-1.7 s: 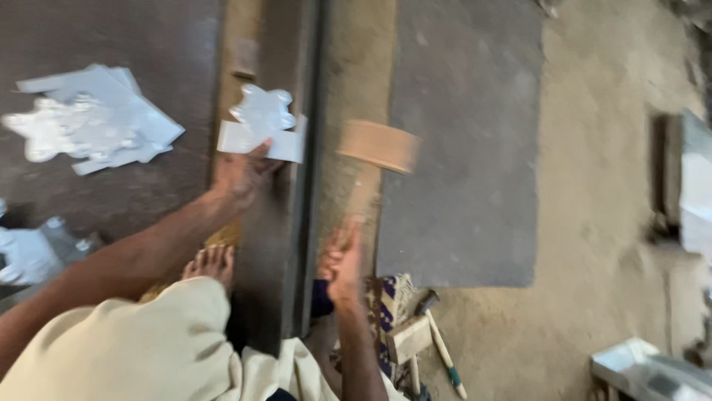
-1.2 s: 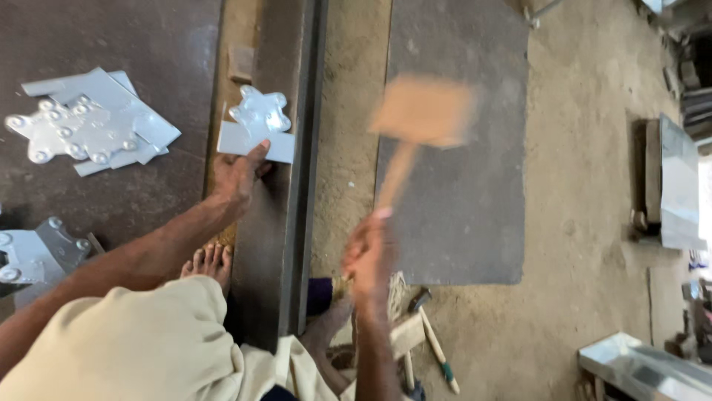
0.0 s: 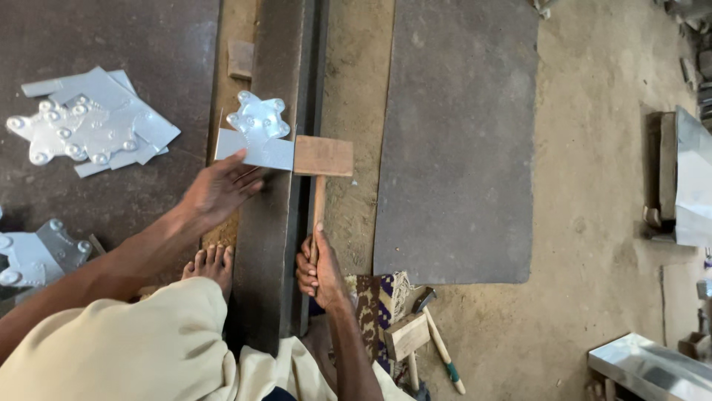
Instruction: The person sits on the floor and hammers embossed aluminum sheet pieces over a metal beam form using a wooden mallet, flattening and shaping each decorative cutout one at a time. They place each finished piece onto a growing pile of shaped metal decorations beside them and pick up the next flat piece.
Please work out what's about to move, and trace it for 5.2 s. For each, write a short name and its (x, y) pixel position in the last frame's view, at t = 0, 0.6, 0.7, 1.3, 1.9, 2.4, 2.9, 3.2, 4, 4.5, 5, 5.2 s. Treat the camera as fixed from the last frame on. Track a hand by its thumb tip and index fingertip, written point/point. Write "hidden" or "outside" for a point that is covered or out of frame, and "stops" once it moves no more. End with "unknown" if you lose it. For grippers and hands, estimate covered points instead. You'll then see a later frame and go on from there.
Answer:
wooden mallet: (322, 178) (351, 185) (358, 186) (479, 141) (326, 123) (358, 161) (312, 184) (462, 155) (388, 142) (446, 140) (480, 142) (342, 143)
embossed aluminum cutout: (257, 134) (288, 144) (288, 145) (290, 146) (288, 145) (292, 146) (285, 141) (292, 146) (290, 147) (291, 142) stops
left hand: (239, 143)/(250, 148) (271, 131)/(274, 137) (275, 129)/(272, 139) (277, 131)/(268, 144) (278, 131)/(267, 140) (276, 135)/(273, 140) (280, 133)/(276, 138) (280, 132)/(277, 138) (277, 129)/(274, 131) (277, 129)/(274, 135) (285, 127)/(276, 135) (277, 129)/(263, 130)
right hand: (323, 226)/(308, 254) (339, 245)/(327, 266) (343, 245)/(327, 262) (394, 215)/(360, 222) (321, 190)/(324, 209) (340, 237)/(330, 252) (319, 256)/(318, 271) (400, 268)/(377, 275) (367, 241)/(351, 258) (381, 251)/(368, 259) (389, 223)/(373, 224) (325, 213)/(328, 217)

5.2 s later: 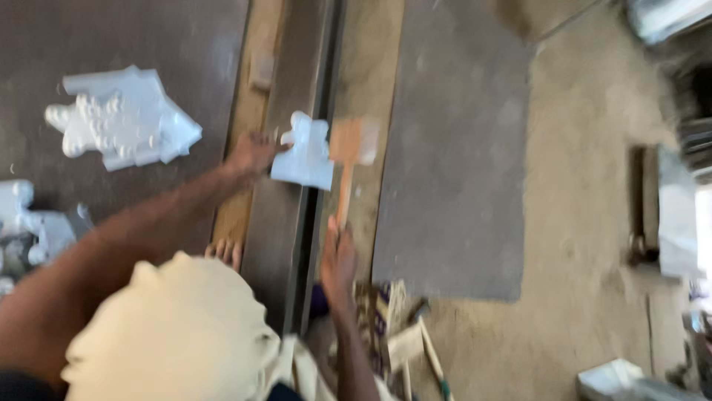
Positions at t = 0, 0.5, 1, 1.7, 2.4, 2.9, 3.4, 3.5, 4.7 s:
wooden mallet: (350, 158) hidden hidden (486, 220) (338, 198) (349, 201) (553, 203) (479, 213) (451, 169)
embossed aluminum cutout: (304, 153) (178, 155) outside hidden hidden hidden hidden hidden hidden
embossed aluminum cutout: (139, 117) (139, 117) (139, 117) (136, 127) (241, 156) (253, 161) (258, 165) stops
left hand: (292, 143)/(279, 143) (134, 137)/(143, 155) outside (222, 268)/(228, 238) (264, 205)/(269, 179) (284, 148)/(284, 131) stops
right hand: (331, 221)/(333, 225) (329, 264)/(317, 276) (331, 251)/(325, 269) (455, 178)/(428, 196) (322, 233)/(319, 252) (333, 251)/(323, 270) (437, 262)/(405, 251) (374, 236)/(349, 239) (374, 226)/(365, 235)

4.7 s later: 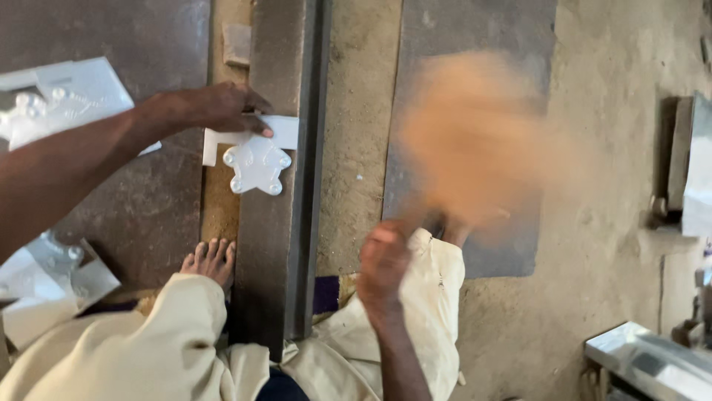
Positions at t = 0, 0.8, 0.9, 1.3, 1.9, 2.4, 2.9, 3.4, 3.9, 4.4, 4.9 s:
wooden mallet: (467, 162) (358, 194) (368, 189) (560, 198) (341, 158) (391, 144) (437, 165) (329, 162) (326, 166) (331, 168) (358, 181)
embossed aluminum cutout: (256, 149) (257, 112) (257, 112) (260, 115) (260, 114) (259, 115) (259, 120) (260, 127) (257, 129) (262, 127) (293, 148)
left hand: (274, 139)/(273, 121) (264, 120)/(264, 111) (264, 123)/(264, 116) (270, 129)/(263, 122) (268, 130)/(265, 118) (267, 125)/(260, 118) (267, 131)/(264, 129) (266, 137)/(265, 136) (262, 141)/(261, 138) (238, 104)/(247, 111) (276, 129)/(271, 137)
right hand: (381, 231)/(371, 237) (347, 256)/(335, 277) (352, 253)/(337, 271) (426, 260)/(394, 256) (346, 221)/(327, 243) (375, 217)/(357, 248) (388, 229)/(366, 245) (345, 222)/(324, 244) (333, 224)/(316, 250) (331, 231)/(316, 257) (343, 246)/(332, 266)

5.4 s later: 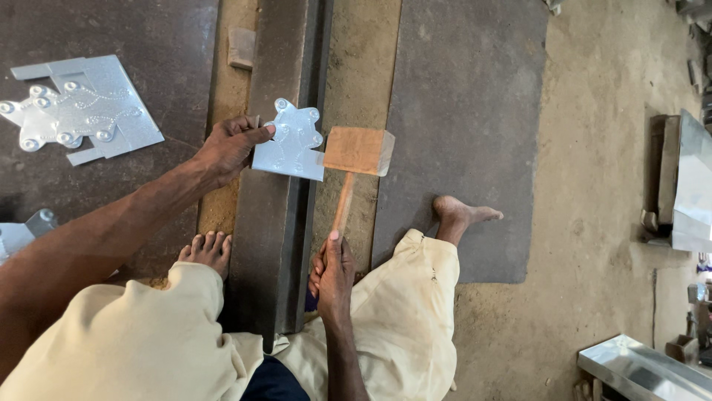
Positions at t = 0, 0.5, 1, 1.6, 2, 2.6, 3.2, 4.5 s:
wooden mallet: (354, 169) (501, 128) (430, 104) (340, 156) (540, 162) (523, 193) (327, 164) (347, 202)
embossed aluminum cutout: (290, 143) (291, 143) (292, 142) (290, 144) (292, 144) (292, 147) (287, 150) (233, 168)
left hand: (275, 127)/(271, 136) (277, 129)/(272, 136) (280, 130)/(266, 139) (281, 128)/(272, 134) (279, 129)/(274, 133) (281, 129)/(271, 137) (280, 131)/(271, 140) (204, 145)/(215, 150)
right hand: (338, 236)/(323, 255) (410, 237)/(380, 236) (383, 219)/(359, 237) (328, 226)/(322, 247) (426, 283)/(394, 282) (403, 280)/(376, 286) (319, 244)/(319, 264) (334, 249)/(331, 272)

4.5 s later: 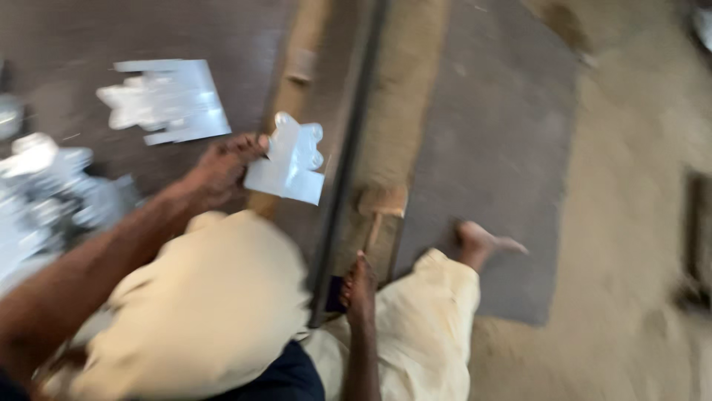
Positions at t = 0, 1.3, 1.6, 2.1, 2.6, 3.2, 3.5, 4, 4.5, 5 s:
wooden mallet: (379, 212) (373, 231) (378, 227) (385, 227) (374, 204) (582, 218) (357, 169) (409, 178) (411, 156) (410, 200)
embossed aluminum cutout: (288, 162) (36, 259) hidden hidden hidden hidden hidden hidden hidden hidden
embossed aluminum cutout: (159, 102) (172, 107) (267, 140) (290, 172) (294, 161) (292, 163) (293, 163) (294, 164) (296, 162) (298, 160)
left hand: (266, 139)/(273, 146) (226, 165)/(231, 106) (243, 260)/(253, 232) (299, 162)/(289, 146) (314, 153)/(314, 138) (315, 153)/(319, 134) (314, 152)/(318, 136) (317, 154)/(319, 135) (320, 151)/(318, 129) (320, 144)/(312, 137)
right hand: (361, 255)/(356, 278) (339, 270)/(331, 288) (364, 262)/(354, 273) (360, 269)/(352, 288) (350, 258)/(345, 277) (463, 299)/(429, 284) (360, 235)/(348, 256) (384, 232)/(363, 250) (387, 228)/(369, 246) (384, 258)/(372, 281)

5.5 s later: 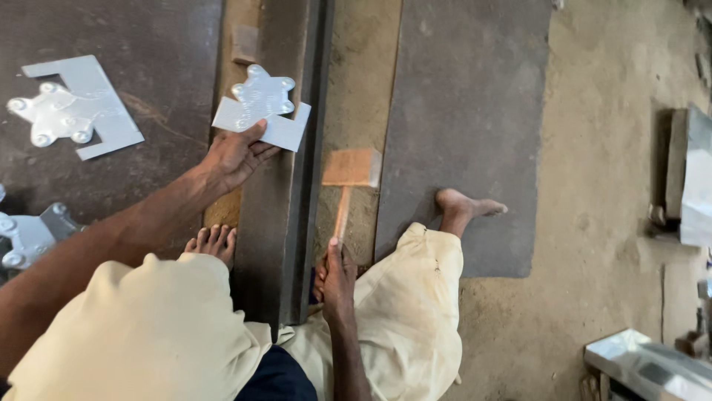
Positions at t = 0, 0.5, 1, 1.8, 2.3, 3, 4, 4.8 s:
wooden mallet: (348, 184) (363, 164) (338, 147) (334, 160) (327, 145) (336, 155) (364, 168) (364, 164)
embossed aluminum cutout: (261, 109) (264, 111) (263, 111) (261, 110) (260, 109) (266, 114) (295, 127) (299, 130)
left hand: (270, 114)/(275, 109) (271, 127)/(271, 123) (270, 125)/(271, 125) (269, 122)/(266, 122) (268, 123)/(265, 122) (270, 124)/(270, 127) (275, 106)/(276, 112) (285, 117)/(281, 122)
right hand: (336, 240)/(327, 263) (346, 228)/(329, 243) (348, 220)/(326, 237) (330, 211)/(312, 237) (339, 210)/(336, 213) (348, 215)/(327, 237) (343, 228)/(331, 247) (349, 228)/(335, 243)

